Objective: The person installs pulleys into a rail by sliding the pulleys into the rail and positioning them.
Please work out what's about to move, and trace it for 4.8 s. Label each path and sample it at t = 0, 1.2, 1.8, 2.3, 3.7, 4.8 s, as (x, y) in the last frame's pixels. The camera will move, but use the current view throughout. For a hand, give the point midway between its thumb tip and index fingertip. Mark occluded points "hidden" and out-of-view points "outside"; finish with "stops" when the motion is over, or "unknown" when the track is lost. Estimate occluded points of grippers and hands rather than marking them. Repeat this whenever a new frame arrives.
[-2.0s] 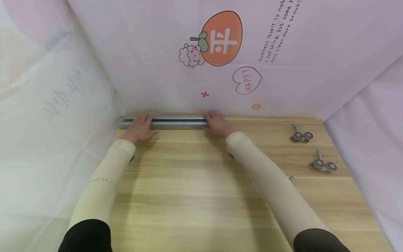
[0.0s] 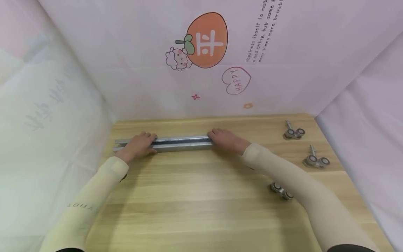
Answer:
silver metal channel rail: (171, 144) (190, 169) (196, 174) stops
left hand: (161, 145) (176, 171) (181, 176) (182, 176) (161, 175) (160, 176)
right hand: (216, 140) (240, 169) (244, 174) (245, 174) (288, 173) (285, 178)

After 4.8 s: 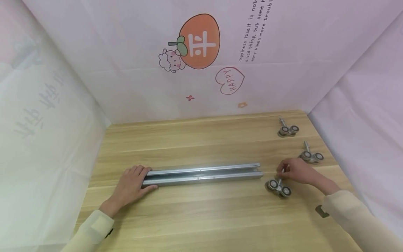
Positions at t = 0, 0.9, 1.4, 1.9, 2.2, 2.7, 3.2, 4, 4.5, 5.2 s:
metal wheeled pulley with bolt: (278, 187) (279, 178) (277, 170) (277, 170) (277, 170) (277, 171) (277, 171) (275, 170) (270, 170) (266, 170)
right hand: (281, 175) (284, 165) (284, 166) (283, 166) (282, 168) (283, 168) (284, 169) (281, 168) (276, 167) (274, 167)

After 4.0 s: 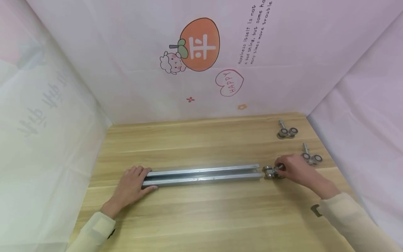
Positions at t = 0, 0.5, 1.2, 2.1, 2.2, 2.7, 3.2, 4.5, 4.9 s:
metal wheeled pulley with bolt: (274, 172) (269, 171) (265, 170) (262, 170) (261, 170) (257, 170) (256, 170) (247, 170) (242, 171)
right hand: (280, 170) (275, 168) (273, 169) (267, 169) (266, 169) (262, 169) (261, 170) (250, 171) (245, 171)

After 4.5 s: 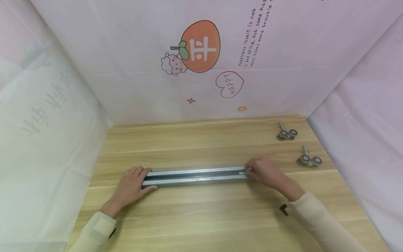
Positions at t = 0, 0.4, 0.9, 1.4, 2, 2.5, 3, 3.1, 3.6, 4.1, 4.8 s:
metal wheeled pulley with bolt: (246, 172) (241, 172) (239, 172) (240, 172) (239, 172) (239, 172) (230, 172) (224, 173) (215, 174) (206, 175) (196, 175)
right hand: (250, 172) (245, 172) (242, 173) (243, 173) (242, 172) (242, 173) (233, 173) (228, 173) (218, 174) (209, 174) (198, 174)

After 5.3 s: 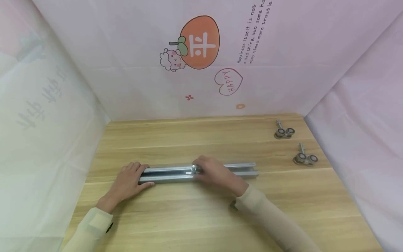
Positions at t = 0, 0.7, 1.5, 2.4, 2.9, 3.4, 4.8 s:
metal wheeled pulley with bolt: (193, 171) (194, 171) (194, 171) (194, 171) (194, 171) (194, 171) (173, 172)
left hand: (155, 175) (163, 168) (185, 162) (203, 169) (200, 171) (200, 171) (177, 173)
right hand: (197, 172) (231, 168) (237, 172) stops

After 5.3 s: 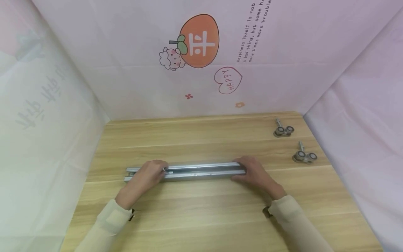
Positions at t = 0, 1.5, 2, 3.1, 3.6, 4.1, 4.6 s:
metal wheeled pulley with bolt: (166, 172) (138, 173) (137, 173) stops
left hand: (169, 172) (141, 173) (140, 173) (139, 170) (141, 174) (143, 175) (144, 175)
right hand: (236, 171) (236, 171) (236, 171) (252, 157) (285, 139) (303, 134) (308, 139)

